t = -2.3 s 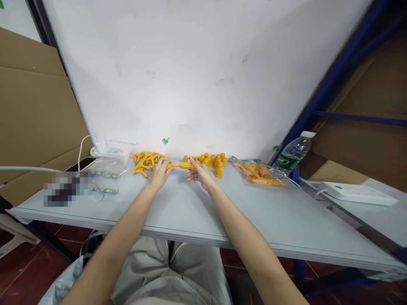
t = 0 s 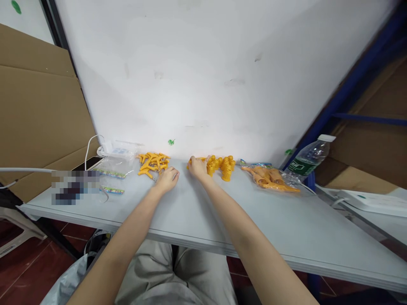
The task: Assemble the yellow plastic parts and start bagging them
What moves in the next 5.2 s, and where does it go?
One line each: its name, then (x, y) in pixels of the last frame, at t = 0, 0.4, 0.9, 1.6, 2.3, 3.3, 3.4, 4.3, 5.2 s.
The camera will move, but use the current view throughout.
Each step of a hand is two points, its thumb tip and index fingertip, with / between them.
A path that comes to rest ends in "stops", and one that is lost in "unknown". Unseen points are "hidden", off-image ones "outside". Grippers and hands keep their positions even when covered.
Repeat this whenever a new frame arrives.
yellow plastic corkscrew sleeve: (189, 164) (188, 167) (190, 170) (190, 173) (190, 172) (188, 170) stops
yellow T-handle corkscrew screw: hidden hidden hidden (143, 160) hidden (161, 156) (162, 157) (171, 167) (172, 168)
left hand: (177, 174)/(179, 176) (170, 168)/(172, 168) (139, 161)/(128, 160) (143, 162)/(143, 158) unknown
right hand: (190, 163)/(190, 162) (186, 167)/(186, 164) (187, 173)/(187, 168) (185, 176)/(188, 176) (189, 176)/(189, 172) (188, 174)/(187, 166) (188, 174)/(187, 166) (188, 169)/(189, 163) (195, 160)/(193, 172)

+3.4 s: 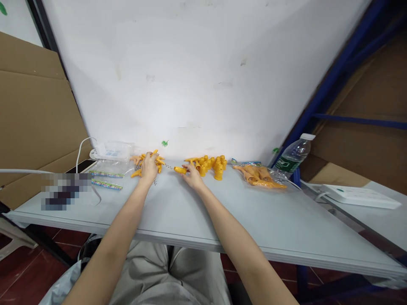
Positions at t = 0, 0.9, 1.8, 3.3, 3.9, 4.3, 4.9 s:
yellow plastic corkscrew sleeve: (181, 170) (182, 167) (183, 169) (181, 168) (182, 168) (181, 168) (198, 159)
yellow T-handle corkscrew screw: (156, 158) (164, 168) (165, 169) (165, 168) (166, 168) (166, 168) (182, 152)
left hand: (152, 162)/(159, 156) (163, 170)/(166, 164) (165, 171)/(167, 165) (166, 170)/(166, 165) (167, 170)/(167, 165) (166, 171)/(167, 166) (166, 168)/(164, 157)
right hand: (181, 174)/(180, 166) (181, 170)/(182, 163) (187, 160)/(186, 172) (184, 170)/(183, 162) (186, 160)/(184, 170) (184, 165)/(183, 168) (191, 158)/(194, 157)

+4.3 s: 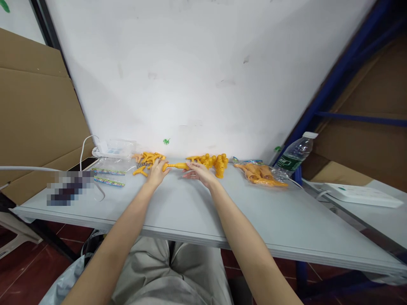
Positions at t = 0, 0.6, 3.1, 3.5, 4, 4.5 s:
yellow plastic corkscrew sleeve: (182, 166) (199, 157) (187, 164) stops
yellow T-handle corkscrew screw: (167, 166) (183, 150) (188, 158) stops
yellow plastic corkscrew sleeve: hidden hidden (205, 167) (203, 169) (198, 171) (193, 172)
yellow T-handle corkscrew screw: hidden hidden (141, 171) (141, 171) (144, 159) (160, 159)
left hand: (168, 168)/(168, 163) (168, 166)/(165, 155) (95, 170)/(89, 162) (138, 172)/(144, 171) (139, 164)/(147, 163) (158, 163)/(162, 158)
right hand: (185, 163)/(184, 165) (192, 155)/(195, 155) (206, 169)/(205, 160) (201, 171)/(200, 164) (195, 176)/(197, 173) (191, 177)/(192, 172)

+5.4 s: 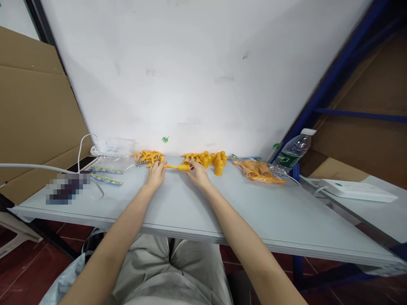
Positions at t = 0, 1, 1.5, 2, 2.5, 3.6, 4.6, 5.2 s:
yellow plastic corkscrew sleeve: (184, 168) (183, 165) (185, 165) (183, 165) (184, 166) (186, 166) (179, 157) (182, 160)
yellow T-handle corkscrew screw: (165, 166) (168, 164) (168, 164) (167, 165) (169, 165) (170, 166) (179, 148) (185, 153)
left hand: (164, 168)/(167, 163) (166, 167)/(169, 162) (171, 168)/(170, 162) (170, 168)/(169, 163) (172, 169)/(170, 163) (175, 170)/(172, 163) (164, 169)/(167, 170) (165, 170)/(168, 172)
right hand: (186, 171)/(184, 163) (187, 163)/(192, 172) (188, 158)/(190, 170) (186, 167)/(185, 162) (188, 160)/(192, 171) (189, 160)/(187, 164) (177, 160)/(176, 152) (182, 164)/(178, 160)

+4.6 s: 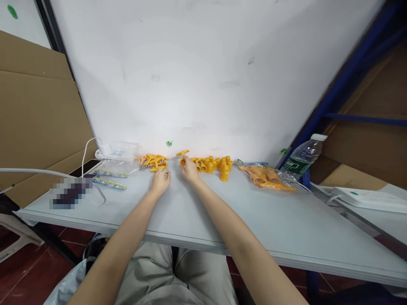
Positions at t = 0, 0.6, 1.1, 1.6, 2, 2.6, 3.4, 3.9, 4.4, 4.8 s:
yellow T-handle corkscrew screw: (183, 152) (189, 157) (189, 159) (190, 159) (190, 159) (190, 159) (190, 159) (190, 159) (190, 159) hidden
yellow plastic corkscrew sleeve: (224, 175) (224, 175) (224, 175) (224, 175) (224, 175) (199, 173) (198, 174) (197, 174) (198, 173) (191, 170)
yellow T-handle corkscrew screw: hidden hidden hidden hidden hidden (149, 159) (154, 160) (155, 161) (162, 166) (167, 170)
left hand: (168, 174)/(171, 174) (169, 175)/(171, 176) (169, 176)/(172, 177) (170, 176)/(173, 178) (169, 176)/(173, 178) (153, 164)/(155, 160) (157, 165)/(159, 164) (157, 163)/(158, 159) (162, 170)/(164, 163) (166, 173)/(168, 165)
right hand: (181, 164)/(180, 156) (186, 168)/(182, 164) (191, 167)/(184, 165) (202, 163)/(202, 157) (223, 171)/(227, 169) (195, 178)/(197, 175) (194, 177)/(197, 175) (193, 177)/(197, 176) (195, 176)/(197, 174) (195, 175)/(192, 168)

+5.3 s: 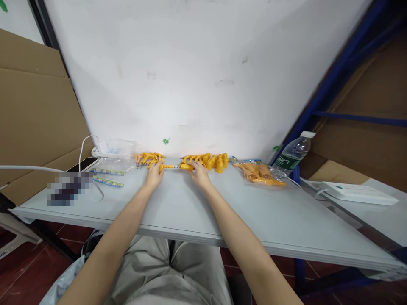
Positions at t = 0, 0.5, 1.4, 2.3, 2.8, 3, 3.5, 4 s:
left hand: (161, 170)/(163, 162) (164, 169)/(167, 161) (167, 169)/(169, 162) (166, 169)/(168, 162) (170, 169)/(169, 161) stops
right hand: (189, 171)/(186, 164) (186, 170)/(185, 159) (192, 158)/(189, 173) (187, 164)/(186, 164) (188, 161)/(192, 171) (187, 160)/(190, 170) (187, 166)/(185, 162) (186, 167)/(186, 165)

